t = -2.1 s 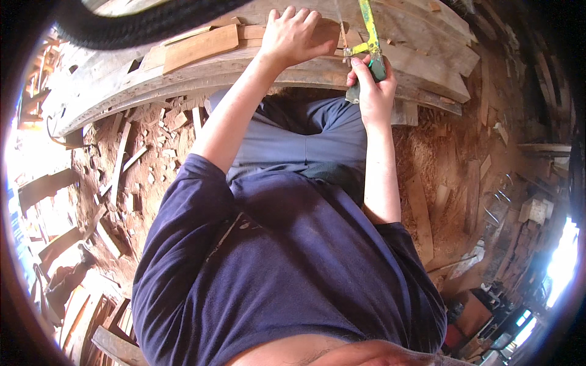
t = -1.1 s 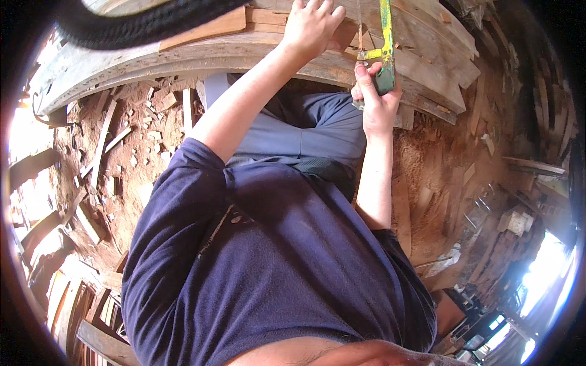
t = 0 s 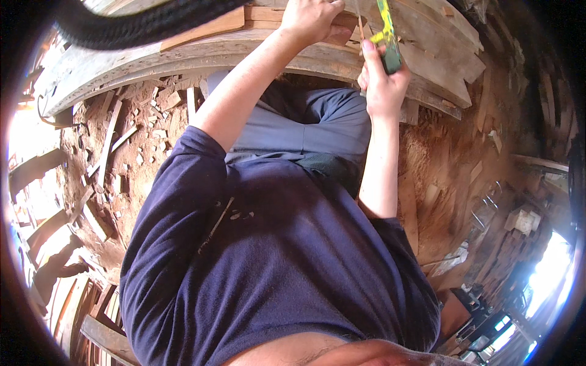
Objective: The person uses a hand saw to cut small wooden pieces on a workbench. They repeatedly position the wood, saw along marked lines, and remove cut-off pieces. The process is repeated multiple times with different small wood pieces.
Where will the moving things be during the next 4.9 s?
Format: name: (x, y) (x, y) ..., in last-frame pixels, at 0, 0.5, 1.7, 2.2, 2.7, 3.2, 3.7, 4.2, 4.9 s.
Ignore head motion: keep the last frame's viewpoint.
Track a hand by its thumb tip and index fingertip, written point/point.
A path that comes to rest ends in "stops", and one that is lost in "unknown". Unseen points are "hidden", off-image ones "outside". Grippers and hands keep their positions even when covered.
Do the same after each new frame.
right hand: (366, 45)/(370, 60) (363, 43)/(366, 59) (365, 44)/(369, 56) (357, 45)/(361, 57) (355, 38)/(363, 48) (362, 38)/(367, 48) (361, 53)/(365, 64) (370, 49)/(374, 60) (363, 39)/(368, 50)

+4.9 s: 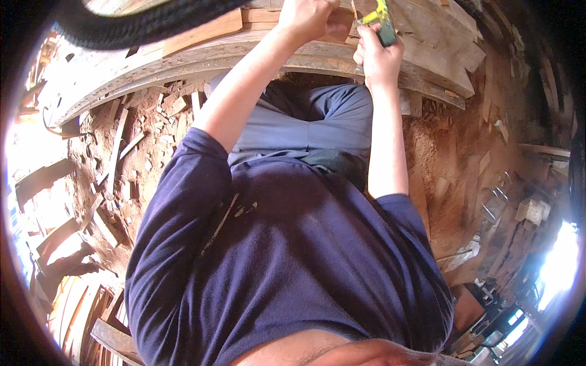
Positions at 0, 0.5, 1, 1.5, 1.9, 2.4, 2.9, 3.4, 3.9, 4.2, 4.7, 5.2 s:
yellow-green hacksaw: (382, 13) (374, 18) (375, 17) (377, 17) (381, 13) (373, 20) (372, 15) (412, 32) (380, 31) hidden hidden hidden
small notched wooden piece: (335, 25) (331, 20) (332, 22) (329, 21) (335, 26) (328, 23) (324, 21) (309, 53) (342, 90) (346, 100) (342, 111) (341, 115)
left hand: (342, 28)/(328, 9) (339, 25)/(325, 7) (338, 24)/(325, 5) (335, 23)/(318, 6) (340, 27)/(328, 9) (339, 23)/(322, 5) (335, 25)/(318, 5) (326, 47)/(294, 23) (343, 80)/(334, 69) (343, 76)/(340, 68) (320, 58)/(328, 73) (319, 62)/(327, 80)
right hand: (358, 33)/(364, 43) (353, 39)/(359, 47) (352, 41)/(360, 50) (358, 45)/(363, 52) (359, 40)/(363, 49) (355, 47)/(361, 56) (353, 43)/(359, 50) (397, 31)/(402, 36) (378, 29)/(386, 30) stops

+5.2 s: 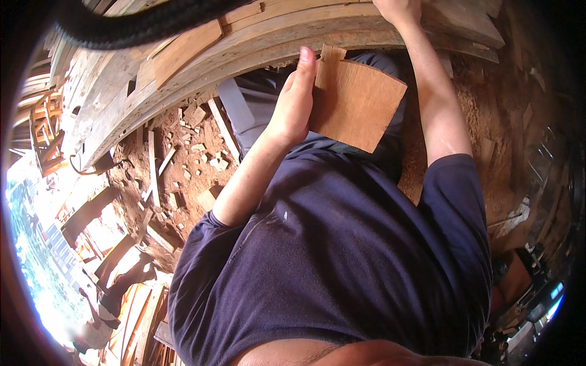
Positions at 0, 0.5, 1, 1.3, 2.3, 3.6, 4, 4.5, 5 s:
small notched wooden piece: (355, 101) (342, 70) (288, 6) (295, 19) (294, 21) (284, 24) stops
left hand: (310, 49)/(331, 62) (341, 70)/(329, 45) (292, 31)/(307, 20) (289, 42)/(295, 35) (286, 36)/(303, 22) (273, 142)/(247, 56) (239, 124)/(233, 49) (226, 32)/(219, 15) (333, 66)/(334, 42)

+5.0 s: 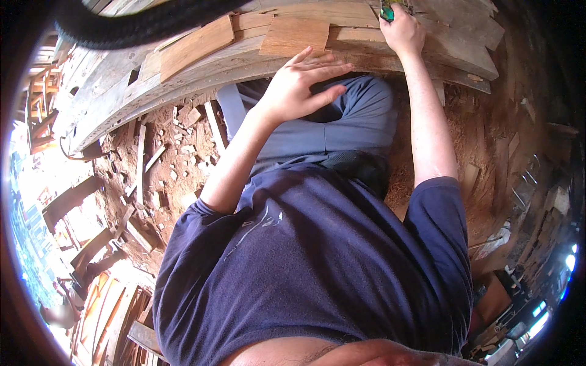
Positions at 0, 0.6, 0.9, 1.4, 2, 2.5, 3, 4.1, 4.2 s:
yellow-green hacksaw: (387, 8) (386, 15) (385, 14) (384, 11) outside outside outside (351, 22) (352, 26)
small notched wooden piece: (295, 38) (295, 38) (298, 36) (306, 18) (310, 15) stops
left hand: (336, 85)/(340, 63) (302, 64)/(306, 38) (298, 53)/(309, 34) (310, 15)/(297, 6) outside/(302, 1) outside/(304, 3) outside/(303, 4) outside/(291, 3) outside/(291, 3)
right hand: (385, 14)/(393, 14) (385, 13)/(392, 14) (384, 12)/(392, 13) (381, 12)/(390, 14) outside/(399, 6) (345, 20)/(357, 33) (336, 20)/(348, 32) (331, 61)/(348, 78) (332, 61)/(349, 79)

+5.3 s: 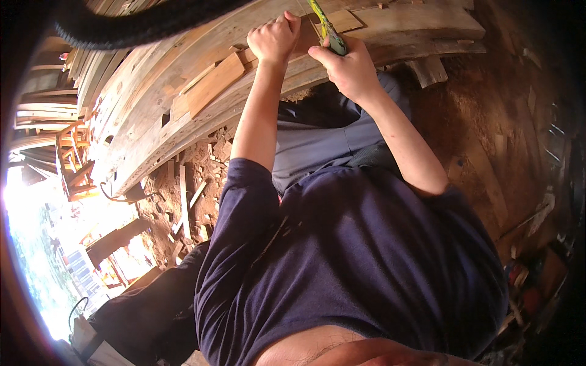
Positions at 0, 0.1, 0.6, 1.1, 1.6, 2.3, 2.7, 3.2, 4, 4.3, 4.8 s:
yellow-green hacksaw: (326, 24) (325, 20) (327, 15) (329, 15) (329, 15) (333, 13) (329, 11) (335, 10) (310, 23) stops
left hand: (287, 14)/(283, 31) (288, 12)/(283, 29) (296, 9)/(291, 26) (292, 10)/(288, 26) (293, 10)/(290, 26) (296, 8)/(294, 21) (297, 7)/(296, 20) (296, 6)/(291, 25) (276, 15)/(273, 31) stops
right hand: (316, 50)/(330, 64) (317, 47)/(332, 60) (314, 33)/(326, 42) (319, 37)/(333, 48) (318, 34)/(331, 40) (320, 39)/(335, 44) (323, 46)/(333, 50) (331, 43)/(345, 50) (310, 57)/(323, 64) stops

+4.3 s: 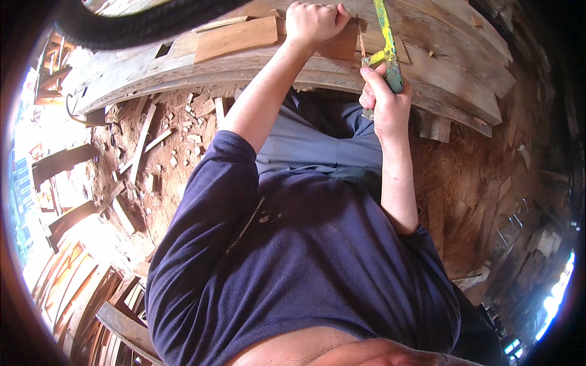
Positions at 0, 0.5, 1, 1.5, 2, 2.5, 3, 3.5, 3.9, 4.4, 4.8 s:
yellow-green hacksaw: (387, 40) (386, 41) (386, 39) (390, 32) (377, 40) (425, 51) (420, 32) (409, 33) (411, 37) stops
small notched wooden piece: (339, 39) (340, 39) (343, 43) (346, 43) (334, 42) (343, 31) (343, 41) (339, 56) (328, 47) (322, 48) (322, 48)
left hand: (343, 5)/(331, 18) (343, 5)/(332, 18) (344, 9)/(329, 22) (350, 12)/(334, 23) (331, 10)/(315, 26) (350, 4)/(331, 14) (353, 45)/(341, 31) (342, 60)/(341, 48) (330, 59)/(336, 42) (261, 99)/(267, 87) (237, 236)/(229, 238)
right hand: (363, 68)/(371, 80) (362, 71)/(368, 84) (360, 61)/(367, 75) (365, 58)/(372, 72) (359, 77)/(367, 88) (400, 83)/(402, 96) (405, 43)/(424, 58) (390, 44)/(412, 55) stops

